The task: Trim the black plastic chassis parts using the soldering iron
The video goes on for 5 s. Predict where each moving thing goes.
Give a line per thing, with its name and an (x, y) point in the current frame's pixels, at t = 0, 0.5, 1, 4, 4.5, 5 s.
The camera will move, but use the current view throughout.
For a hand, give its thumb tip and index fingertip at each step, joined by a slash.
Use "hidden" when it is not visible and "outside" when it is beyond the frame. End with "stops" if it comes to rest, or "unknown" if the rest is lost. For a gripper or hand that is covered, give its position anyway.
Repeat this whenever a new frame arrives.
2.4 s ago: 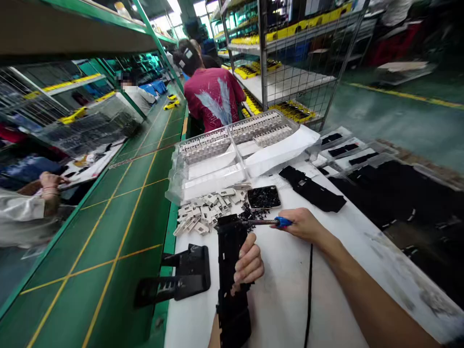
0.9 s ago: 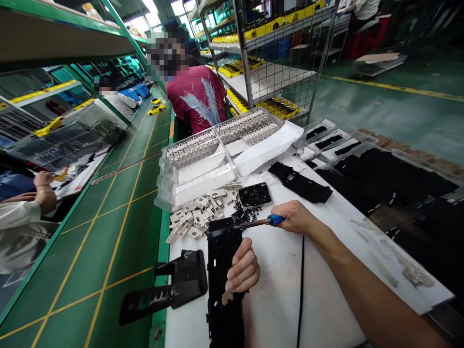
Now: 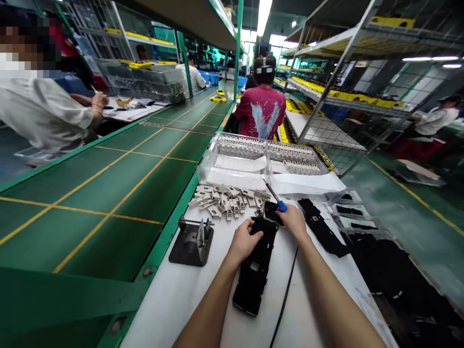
blue-handled soldering iron: (279, 203) (286, 220) (284, 225) (286, 234) (286, 234) (295, 225)
black plastic chassis: (255, 266) (258, 276) (262, 274) hidden hidden (250, 267)
left hand: (265, 233)/(258, 228) (269, 238)/(271, 228) (272, 236)/(274, 231) unknown
right hand: (278, 212)/(279, 213) (281, 224)/(283, 228) (278, 230)/(281, 235) (287, 232)/(291, 242) (288, 233)/(291, 242) (291, 222)/(292, 233)

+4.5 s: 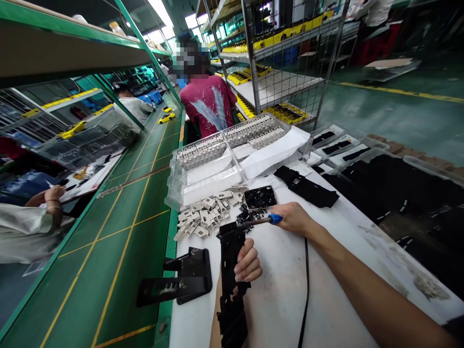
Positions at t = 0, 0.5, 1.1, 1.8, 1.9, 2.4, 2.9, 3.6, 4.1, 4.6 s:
blue-handled soldering iron: (272, 218) (276, 205) (238, 188) (255, 209) (250, 214) (258, 214) (256, 221) stops
black plastic chassis: hidden (244, 277) (250, 272) (255, 257) (253, 257) (252, 258) (255, 260) (256, 258) stops
right hand: (273, 217)/(280, 223) (270, 206)/(277, 214) (238, 194)/(243, 192) (241, 225)/(253, 212) (240, 229)/(250, 212) (246, 227)/(250, 219) (246, 231)/(253, 228) (248, 227)/(252, 226) stops

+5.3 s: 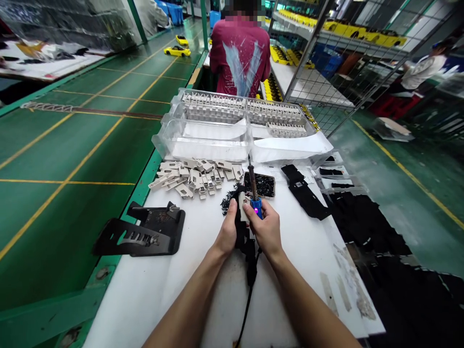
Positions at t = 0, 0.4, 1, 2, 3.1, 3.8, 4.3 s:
blue-handled soldering iron: (256, 204) (255, 204) (255, 204) (263, 206) hidden (314, 227) (318, 233)
black plastic chassis: (246, 236) (247, 238) (247, 239) (245, 233) (229, 247) (231, 254) (234, 257)
left hand: (236, 199)/(251, 197) (235, 200)/(247, 197) (231, 200)/(248, 200) (244, 205)/(245, 203) (246, 225)/(247, 225) (250, 240)/(254, 238) (253, 247)/(253, 247)

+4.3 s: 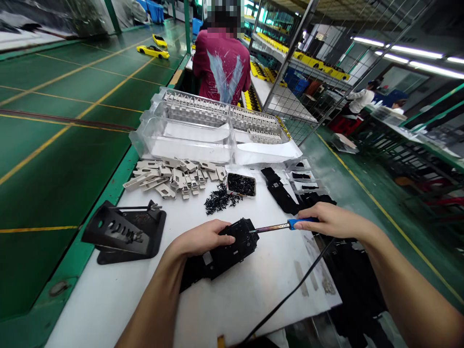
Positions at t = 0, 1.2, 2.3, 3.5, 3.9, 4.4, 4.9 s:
blue-handled soldering iron: (292, 224) (295, 231) (297, 230) (283, 237) stops
black plastic chassis: (219, 253) (213, 261) (215, 261) (211, 260) stops
left hand: (237, 241)/(237, 243) (237, 246)/(237, 249) (239, 248)/(238, 251) (237, 227)/(230, 241) (239, 230)/(235, 243) stops
right hand: (296, 227)/(301, 231) (298, 234)/(315, 237) (300, 234)/(323, 232) (285, 240)/(301, 244) stops

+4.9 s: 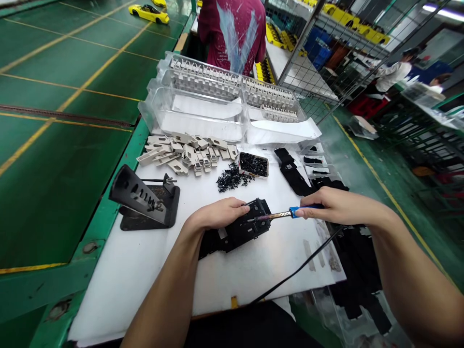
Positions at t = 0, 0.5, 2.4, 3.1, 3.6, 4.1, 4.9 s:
blue-handled soldering iron: (294, 212) (296, 213) (317, 177) (321, 221) (287, 187) (249, 176) (250, 173)
black plastic chassis: (233, 229) (230, 232) (168, 319) hidden hidden hidden hidden
black plastic chassis: (292, 171) (292, 171) (292, 172) (276, 213) (219, 273) (214, 263) (225, 238)
left hand: (253, 208)/(246, 221) (252, 210)/(245, 222) (166, 322)/(176, 274) (169, 275)/(208, 254) (218, 252)/(239, 231) (209, 234)/(226, 214) (234, 199)/(238, 196)
right hand: (299, 217)/(311, 222) (302, 218)/(323, 218) (300, 187)/(313, 193) (300, 252)/(296, 229) (277, 189)/(273, 197) (247, 184)/(247, 184) (250, 181)/(249, 183)

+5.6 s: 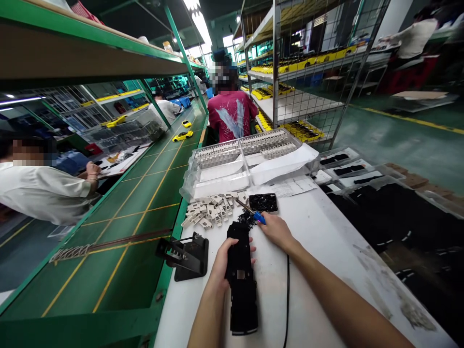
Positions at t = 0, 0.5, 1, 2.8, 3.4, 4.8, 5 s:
blue-handled soldering iron: (257, 216) (287, 200) (279, 205) (281, 208) (271, 214) (270, 219) (265, 220)
black plastic chassis: (241, 276) (260, 252) (257, 248) (259, 262) stops
left hand: (241, 240)/(252, 239) (261, 219)/(270, 218) (251, 217)/(265, 215) (259, 225)/(265, 223) (264, 226)/(268, 231) (262, 224)/(265, 232) (261, 223)/(263, 232)
right hand: (260, 222)/(260, 222) (272, 206)/(275, 206) (267, 213)/(270, 213) (267, 216)/(271, 217) (264, 220)/(266, 221) stops

